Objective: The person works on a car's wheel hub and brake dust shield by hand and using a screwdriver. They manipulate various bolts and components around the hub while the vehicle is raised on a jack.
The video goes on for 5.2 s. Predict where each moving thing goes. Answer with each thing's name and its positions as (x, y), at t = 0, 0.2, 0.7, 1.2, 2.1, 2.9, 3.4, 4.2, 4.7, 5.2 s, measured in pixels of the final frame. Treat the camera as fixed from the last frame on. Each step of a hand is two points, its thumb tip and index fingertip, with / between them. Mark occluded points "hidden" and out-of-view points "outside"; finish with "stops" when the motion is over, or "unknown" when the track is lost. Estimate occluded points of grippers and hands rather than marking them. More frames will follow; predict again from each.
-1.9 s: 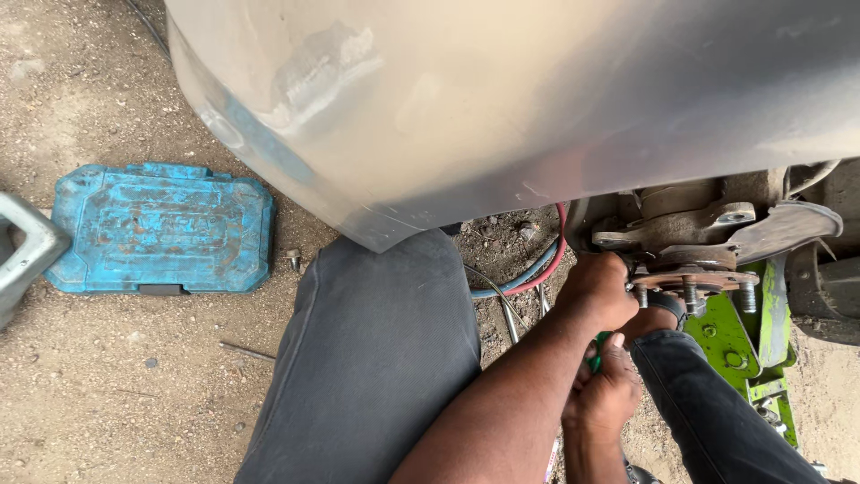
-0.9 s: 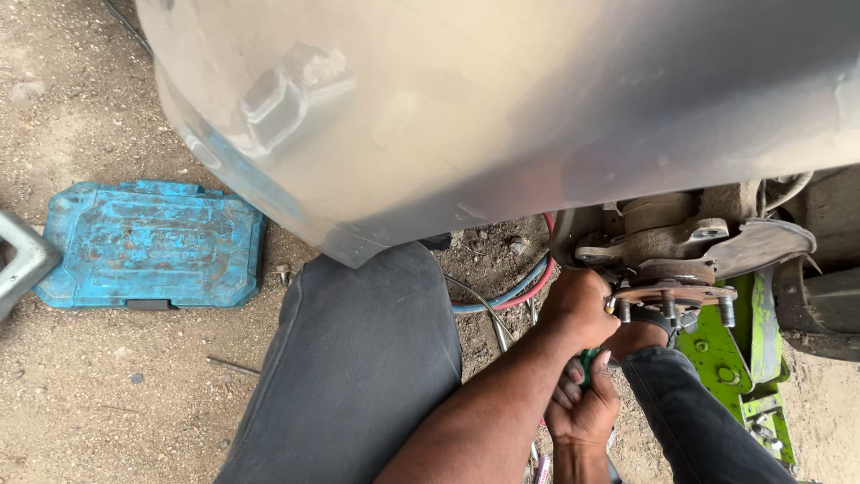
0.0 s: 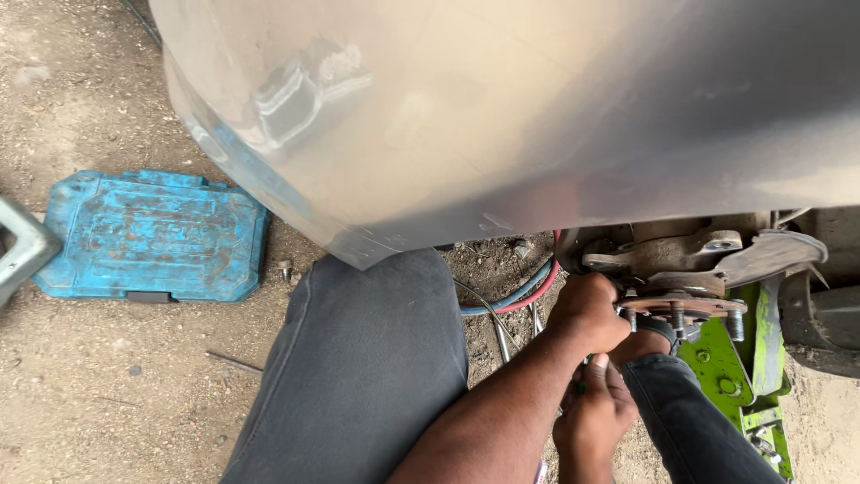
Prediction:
green-handled screwdriver with yellow shaft: (583, 376) (597, 366) (579, 380) (586, 362) (591, 364) (598, 362) (583, 363) (564, 386) (713, 415) (842, 282)
metal brake dust shield: (766, 255) (766, 258) (765, 258) (766, 259) (758, 260) (762, 258) (747, 256) (743, 255) (740, 266) (732, 274)
left hand: (616, 321)/(611, 315) (611, 325)/(607, 317) (610, 320)/(606, 317) (615, 317)/(611, 303) (615, 312)/(611, 303) (604, 298)/(608, 283) (610, 288)/(605, 283) (607, 288)/(608, 288) (610, 293)/(613, 296) (606, 292)/(607, 299)
right hand: (601, 357)/(588, 345) (615, 361)/(599, 366) (591, 353)/(584, 348) (612, 355)/(586, 357) (615, 362)/(584, 359) (617, 366)/(587, 359) (604, 360)/(577, 363) (576, 367)/(564, 362) (686, 376)/(683, 378) (774, 268)/(800, 270)

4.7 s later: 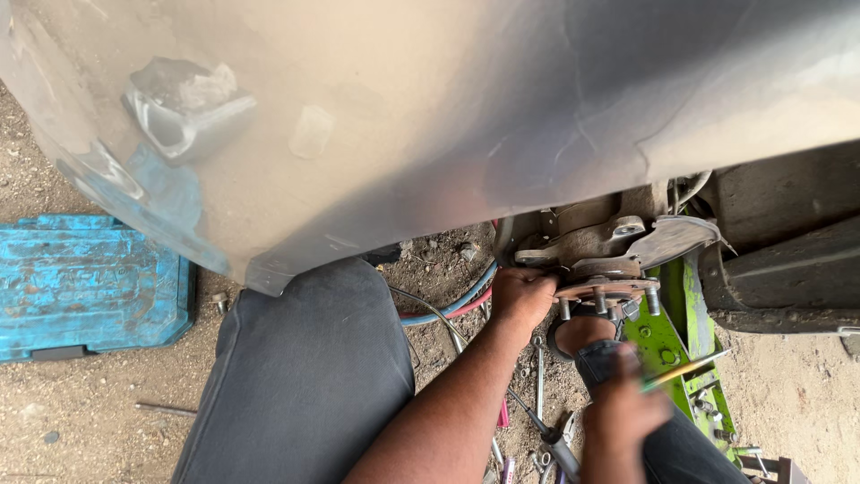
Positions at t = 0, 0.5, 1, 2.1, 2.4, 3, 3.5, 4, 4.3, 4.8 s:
green-handled screwdriver with yellow shaft: (656, 382) (742, 244) (738, 247) (665, 354) (673, 343) (688, 346) (679, 351) (670, 353) (689, 342) (672, 349)
metal brake dust shield: (666, 241) (659, 249) (655, 248) (651, 246) (678, 255) stops
left hand: (555, 279)/(558, 282) (551, 278)/(553, 285) (527, 278)/(526, 280) (553, 274)/(548, 294) (658, 318)/(655, 342) (666, 317)/(678, 325) (674, 312)/(681, 318) (664, 303)/(678, 311) (684, 307)/(677, 311) (667, 305)/(665, 313)
right hand: (628, 348)/(627, 350) (686, 238)/(708, 237) (685, 240)/(709, 233) (667, 373)/(668, 339) (681, 355)/(674, 329) (693, 371)/(692, 337) (703, 346)/(689, 344) (687, 348)/(668, 358) (684, 357)/(702, 376) (684, 336)/(658, 367)

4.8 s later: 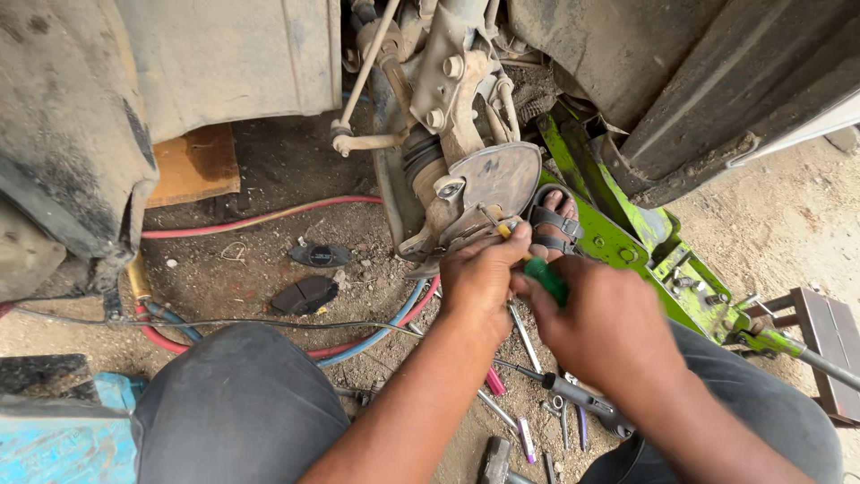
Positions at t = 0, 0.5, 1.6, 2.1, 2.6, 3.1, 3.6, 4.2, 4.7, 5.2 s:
green-handled screwdriver with yellow shaft: (536, 269) (529, 257) (541, 280) (544, 266) (548, 262) (540, 258) (532, 269) (529, 263) (530, 251) (542, 252)
left hand: (524, 228)/(529, 235) (529, 231)/(539, 229) (522, 229)/(540, 237) (528, 224)/(538, 243) (527, 232)/(534, 250) (525, 224)/(534, 232) (513, 217)/(524, 233) (515, 215)/(523, 234) (511, 215)/(521, 228) (492, 238)/(482, 255)
right hand: (539, 253)/(534, 290) (541, 258)/(556, 298) (534, 260)/(534, 282) (547, 275)/(559, 296) (545, 278)/(568, 290) (546, 281)/(573, 281) (534, 255)/(529, 277) (539, 246)/(541, 282) (533, 262)/(539, 257) (547, 268)/(551, 275)

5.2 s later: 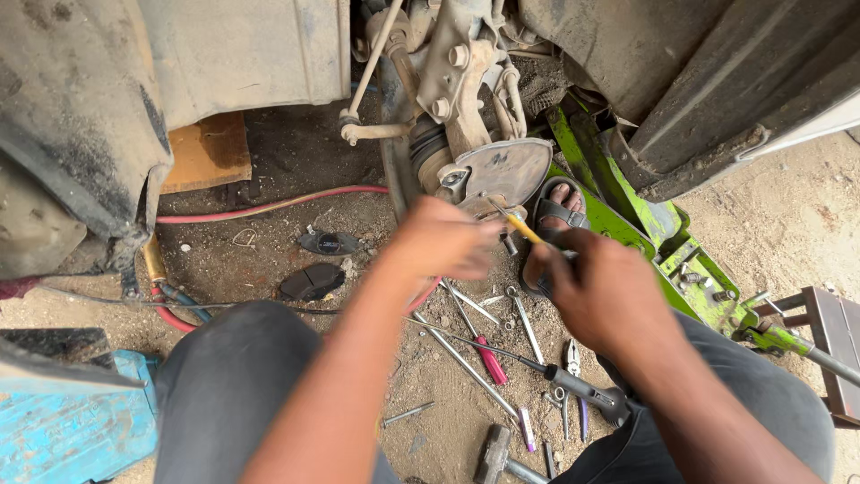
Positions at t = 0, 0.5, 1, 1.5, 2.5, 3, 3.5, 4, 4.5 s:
green-handled screwdriver with yellow shaft: (543, 246) (561, 275) (471, 356) (451, 364) (456, 391) (453, 399) (408, 406) stops
metal brake dust shield: (505, 173) (503, 172) (500, 156) (488, 159) (510, 157) (513, 166) (500, 157) stops
left hand: (494, 232)/(485, 248) (420, 235)/(414, 226) (425, 233)/(423, 215) (440, 236)/(421, 220) (435, 231)/(421, 239) (440, 236)/(423, 237) (368, 192)/(333, 168) (352, 197)/(331, 205) (377, 233)/(372, 218)
right hand: (548, 261)/(552, 269) (582, 281)/(579, 284) (507, 355)/(510, 340) (494, 366)/(495, 348) (476, 392)/(499, 382) (473, 402)/(501, 392) (504, 418)/(510, 408) (426, 318)/(427, 312) (446, 271)/(446, 276)

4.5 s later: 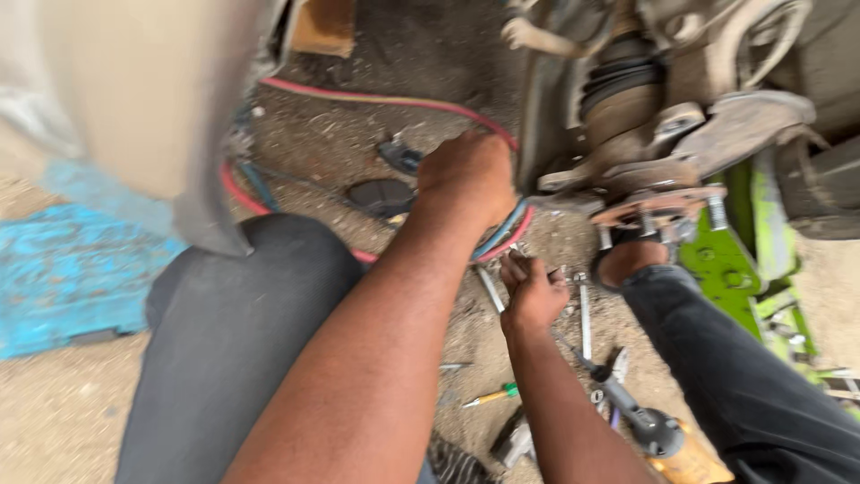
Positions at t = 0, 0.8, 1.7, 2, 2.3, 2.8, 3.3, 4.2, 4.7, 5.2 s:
metal brake dust shield: (739, 132) (739, 132) (710, 141) stops
left hand: (497, 188)/(492, 169) (500, 204)/(480, 189) (526, 215)/(511, 200) (523, 212)/(507, 204) (519, 222)/(503, 206) (515, 222)/(506, 198) (522, 229)/(507, 214) (525, 231)/(530, 203) (543, 223)/(525, 193) unknown
right hand: (530, 255)/(528, 260) (565, 229)/(573, 216) (551, 224)/(568, 212) (560, 224)/(578, 214) (558, 221)/(573, 215) (564, 220)/(575, 214) (566, 221)/(571, 216) (565, 231)/(583, 221) (568, 223)/(580, 217) (560, 248)/(566, 246)

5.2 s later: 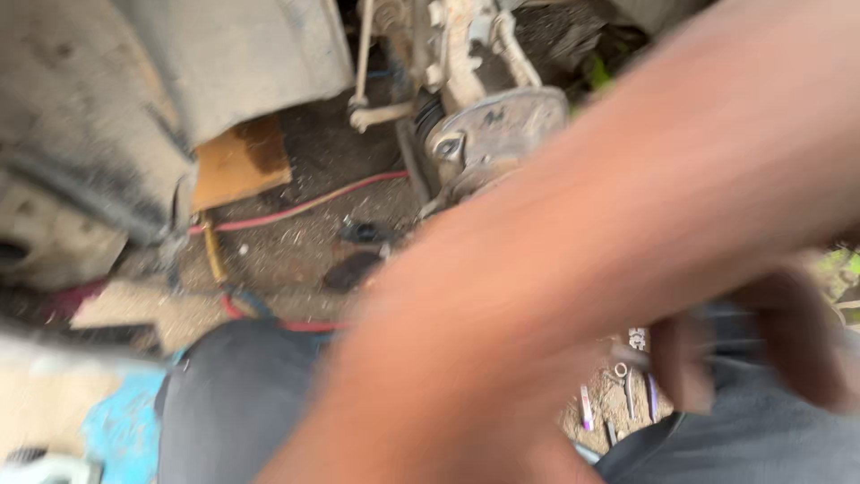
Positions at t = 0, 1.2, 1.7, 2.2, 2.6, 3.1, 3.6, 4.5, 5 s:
metal brake dust shield: (504, 130) (504, 130) (504, 130) (504, 130) (495, 139) (474, 138) (465, 138) (497, 154) (521, 155)
right hand: (444, 262)/(454, 257) (565, 75)/(562, 81) (615, 215)/(601, 218) outside (545, 11)/(565, 24) (513, 68)/(517, 82) (508, 58)/(525, 63) (480, 269)/(469, 268) (459, 253)/(460, 244)

